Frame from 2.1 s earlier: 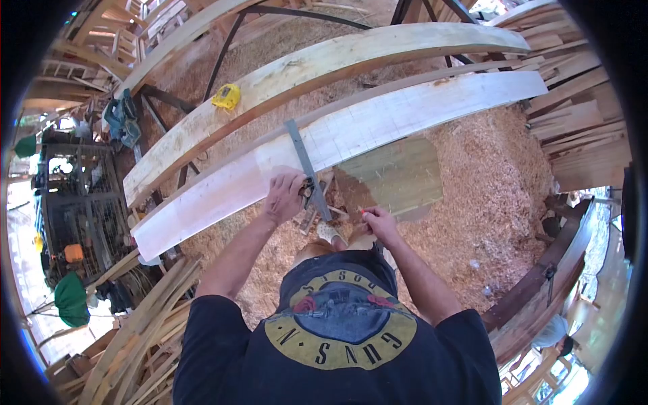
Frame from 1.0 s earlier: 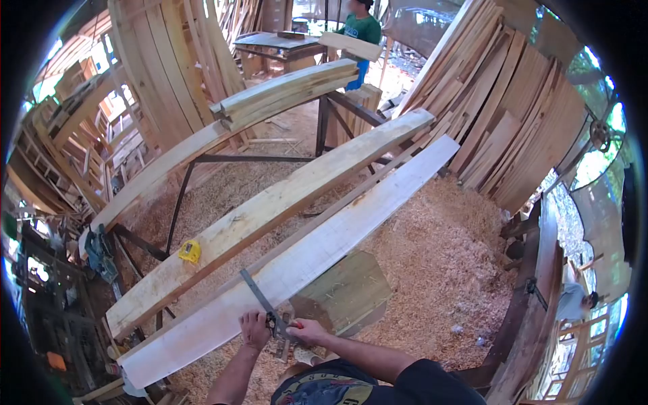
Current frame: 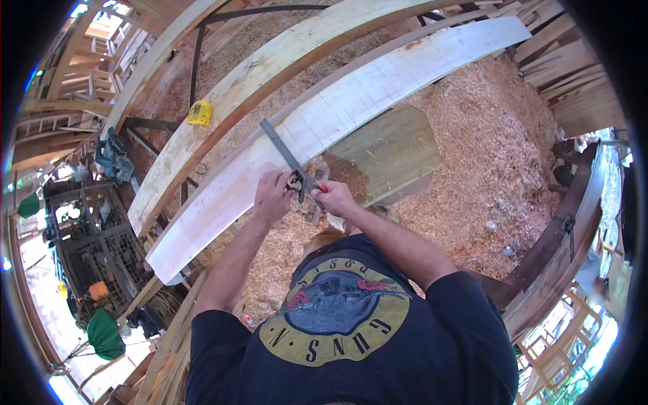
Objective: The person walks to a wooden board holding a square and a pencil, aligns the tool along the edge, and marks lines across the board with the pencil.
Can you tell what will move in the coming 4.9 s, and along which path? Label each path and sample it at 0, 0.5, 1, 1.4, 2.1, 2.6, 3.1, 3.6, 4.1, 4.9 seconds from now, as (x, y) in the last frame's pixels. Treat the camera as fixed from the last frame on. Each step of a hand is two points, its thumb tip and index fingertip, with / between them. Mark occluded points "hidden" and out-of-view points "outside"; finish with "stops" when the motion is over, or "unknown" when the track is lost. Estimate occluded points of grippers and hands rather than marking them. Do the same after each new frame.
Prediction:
red carpenter pencil: (323, 187) (324, 188) (324, 188) (339, 170) (330, 150) (326, 121) (317, 124) (313, 121) (295, 127) (326, 172)
right hand: (312, 193)/(314, 191) (312, 192)/(313, 188) (312, 192)/(315, 191) (338, 170)/(330, 166) (318, 137)/(310, 127) (318, 118)/(303, 115) (310, 126)/(299, 125) (295, 123)/(292, 122) (279, 127)/(279, 124) (310, 172)/(309, 166)

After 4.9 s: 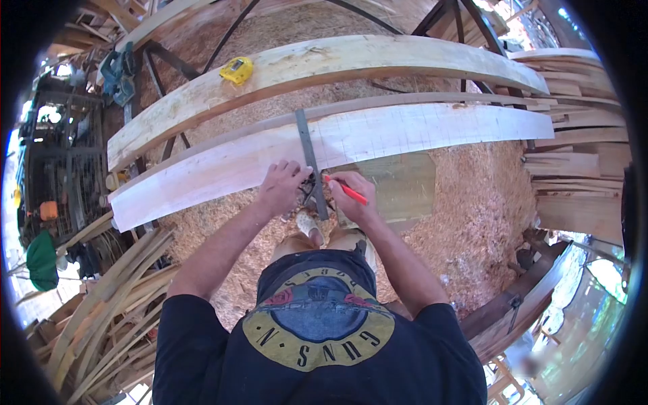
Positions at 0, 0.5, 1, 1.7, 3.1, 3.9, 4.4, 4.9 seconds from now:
red carpenter pencil: (346, 189) (341, 188) (326, 136) (373, 217) (370, 227) (363, 224) (359, 211) (343, 188)
left hand: (299, 193)/(309, 171) (299, 193)/(310, 171) (297, 192)/(309, 170) (298, 190)/(309, 171) (306, 179)/(306, 171) stops
right hand: (331, 182)/(332, 177) (329, 178)/(329, 172) (314, 131)/(315, 126) (360, 207)/(361, 203) (361, 220)/(360, 217) (353, 217)/(353, 216) (348, 203)/(343, 201) (334, 181)/(330, 176)

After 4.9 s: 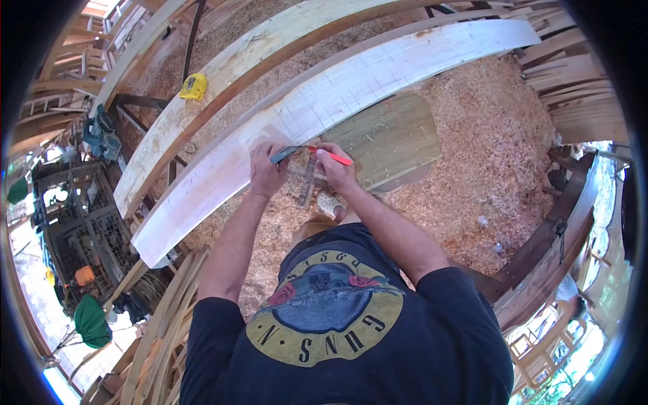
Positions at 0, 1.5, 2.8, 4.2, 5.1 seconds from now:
red carpenter pencil: (332, 155) (333, 157) (319, 162) (315, 164) (315, 157)
right hand: (319, 151)/(316, 148) (320, 151)/(315, 147) (316, 164)/(314, 158) (316, 165)/(311, 162) (317, 158)/(313, 155)

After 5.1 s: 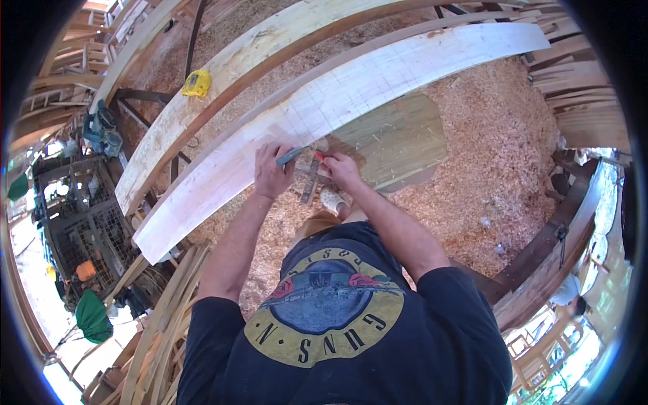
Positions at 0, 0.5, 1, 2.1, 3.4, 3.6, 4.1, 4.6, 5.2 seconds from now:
metal combination square: (289, 156) (289, 156) (289, 157) (265, 175) (280, 159) stops
red carpenter pencil: (321, 157) (320, 156) (321, 154) (376, 185) (372, 190) (370, 187) (363, 186) (360, 185) (357, 185)
left hand: (294, 157)/(294, 149) (295, 156)/(294, 149) (294, 156)/(294, 149) (276, 182)/(274, 173) (274, 180)/(276, 163) (276, 180)/(278, 164) stops
right hand: (323, 158)/(319, 155) (317, 158)/(314, 156) (316, 153)/(316, 156) (372, 186)/(369, 187) (368, 192)/(367, 191) (366, 191)/(366, 190) (360, 189)/(361, 188) (358, 189)/(358, 187) (355, 188)/(357, 187)

